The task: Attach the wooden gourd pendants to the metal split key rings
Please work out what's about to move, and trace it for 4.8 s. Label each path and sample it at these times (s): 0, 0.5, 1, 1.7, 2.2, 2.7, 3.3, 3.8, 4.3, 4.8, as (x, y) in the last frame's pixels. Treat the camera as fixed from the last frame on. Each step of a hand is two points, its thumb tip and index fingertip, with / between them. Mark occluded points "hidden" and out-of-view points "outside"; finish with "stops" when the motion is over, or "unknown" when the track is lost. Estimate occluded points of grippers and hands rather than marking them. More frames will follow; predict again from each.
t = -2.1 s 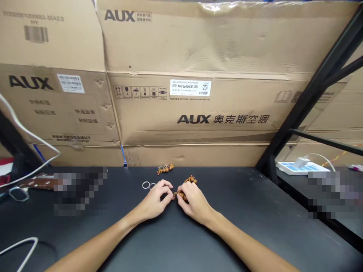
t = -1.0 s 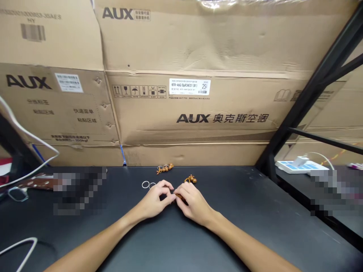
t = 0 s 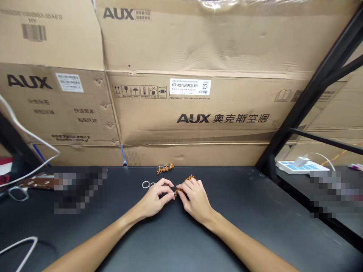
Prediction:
wooden gourd pendant: (178, 193) (179, 189) (178, 187) (179, 185) hidden hidden hidden hidden (180, 185) (180, 185)
wooden gourd pendant: (162, 170) (162, 170) (162, 170) (166, 182) (171, 193) (170, 190) (170, 189) (170, 189) (171, 198) (173, 196)
metal split key ring: (174, 191) (161, 182) (155, 179) stops
metal split key ring: (161, 167) hidden hidden hidden hidden (170, 197) (172, 196) (173, 195) (177, 193) (177, 193)
left hand: (174, 194)/(174, 201) (163, 185)/(161, 190) (153, 183)/(160, 179) (168, 182)/(172, 180) (171, 187)/(171, 185) (169, 185)/(169, 183) (169, 184)/(169, 184) (169, 184)/(170, 184) (174, 204)/(178, 195) (173, 198)/(176, 201)
right hand: (179, 190)/(176, 190) (183, 187)/(179, 185) (181, 189)/(178, 189) (180, 189)/(175, 189) (176, 196)/(171, 194) (171, 202)/(173, 197) (177, 194)/(175, 189) (178, 193)/(175, 195) (179, 190)/(175, 193) (180, 189)/(177, 193)

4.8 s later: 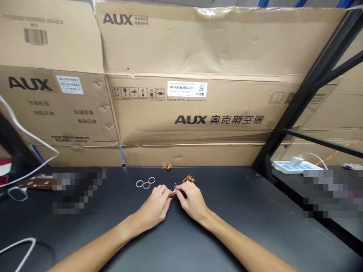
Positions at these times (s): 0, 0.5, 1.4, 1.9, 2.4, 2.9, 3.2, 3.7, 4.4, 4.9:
left hand: (171, 198)/(174, 200) (173, 198)/(176, 201) (171, 191)/(173, 198) (169, 189)/(170, 196) (172, 192)/(175, 197) (168, 188)/(170, 193) (170, 192)/(172, 196) (172, 193)/(174, 199) (171, 191)/(173, 197) (171, 192)/(170, 201)
right hand: (178, 189)/(175, 192) (177, 190)/(173, 193) (174, 195)/(174, 199) (174, 196)/(174, 200) (174, 194)/(174, 197) (173, 197)/(172, 200) (172, 196)/(173, 198) (176, 196)/(174, 199) (174, 195)/(174, 200) (176, 191)/(176, 196)

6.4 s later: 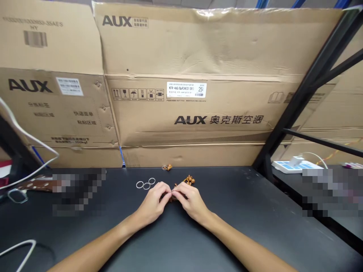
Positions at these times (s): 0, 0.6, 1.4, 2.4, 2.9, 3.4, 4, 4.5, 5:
wooden gourd pendant: (171, 199) (165, 201) (170, 193) (176, 187) hidden hidden hidden hidden hidden
wooden gourd pendant: (169, 167) (169, 167) (169, 167) (171, 196) (167, 196) (169, 196) (169, 200) hidden hidden
metal split key ring: (172, 192) (161, 186) hidden (159, 186) stops
metal split key ring: (164, 168) (164, 168) (164, 168) (167, 186) (169, 196) (170, 195) hidden hidden hidden
left hand: (171, 192)/(171, 198) (161, 186)/(161, 190) (165, 183)/(167, 178) (165, 200)/(175, 197) (168, 200)/(170, 198) (167, 197)/(168, 201) (169, 196)/(167, 202) (171, 200)/(166, 205) (170, 201)/(169, 206)
right hand: (175, 191)/(172, 196) (169, 203)/(165, 197) (175, 194)/(174, 196) (178, 197)/(171, 191) (176, 195)/(174, 197) (176, 194)/(175, 197) (174, 197)/(173, 200) stops

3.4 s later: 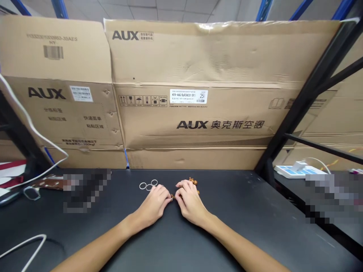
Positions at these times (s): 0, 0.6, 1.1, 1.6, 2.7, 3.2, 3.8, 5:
wooden gourd pendant: (171, 196) (171, 200) hidden hidden (173, 198) (175, 196) (181, 194) hidden
left hand: (170, 197)/(170, 202) (171, 197)/(170, 203) (173, 200)/(168, 205) (173, 202)/(171, 207) (171, 200)/(174, 206) (172, 202)/(173, 206) (165, 195)/(169, 185) (167, 199)/(170, 187)
right hand: (178, 195)/(177, 198) (176, 199)/(175, 201) (176, 200)/(175, 202) (176, 199)/(176, 203) (179, 194)/(177, 199) (179, 193)/(178, 198) (178, 195)/(177, 183) (170, 202)/(170, 186)

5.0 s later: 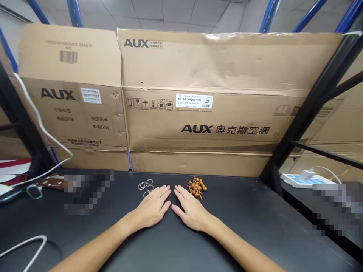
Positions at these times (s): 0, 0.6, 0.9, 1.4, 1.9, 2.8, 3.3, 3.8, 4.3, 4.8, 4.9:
left hand: (170, 203)/(173, 191) (172, 204)/(173, 191) (172, 204)/(173, 190) (171, 204)/(173, 191) (170, 202)/(169, 191) (169, 201)/(166, 189) (170, 202)/(171, 193) (168, 198)/(173, 196) (167, 195)/(172, 197) (169, 198)/(174, 198) (169, 197)/(172, 200)
right hand: (173, 207)/(173, 190) (171, 215)/(174, 190) (171, 215)/(172, 191) (171, 220)/(172, 192) (173, 211)/(175, 188) (171, 213)/(172, 191) (176, 201)/(176, 191) (184, 197)/(179, 193) (181, 197)/(177, 192) stops

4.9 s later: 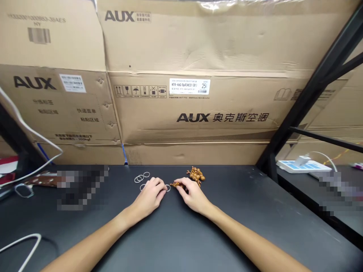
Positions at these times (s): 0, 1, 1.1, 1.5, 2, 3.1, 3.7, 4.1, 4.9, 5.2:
wooden gourd pendant: (176, 184) (176, 188) (176, 188) (173, 192) (172, 191) (172, 189) (171, 191) (169, 195) (171, 190) (171, 189)
metal split key ring: (167, 187) (167, 190) (167, 191) (165, 190) hidden (170, 194) hidden hidden (168, 191) (168, 191)
left hand: (165, 189)/(168, 192) (164, 190)/(166, 195) (165, 191)/(166, 196) (165, 192)/(165, 197) (167, 190)/(165, 197) (172, 197)/(165, 202) (170, 189)/(165, 203) (170, 188)/(165, 202) (169, 188)/(167, 199) (169, 189)/(169, 198)
right hand: (177, 186)/(173, 184) (178, 183)/(174, 189) (178, 183)/(174, 189) (175, 186)/(171, 193) (174, 187)/(170, 189) (175, 186)/(173, 191) (174, 187)/(172, 192) (173, 189)/(171, 193) (175, 185)/(173, 190) (175, 186)/(173, 191)

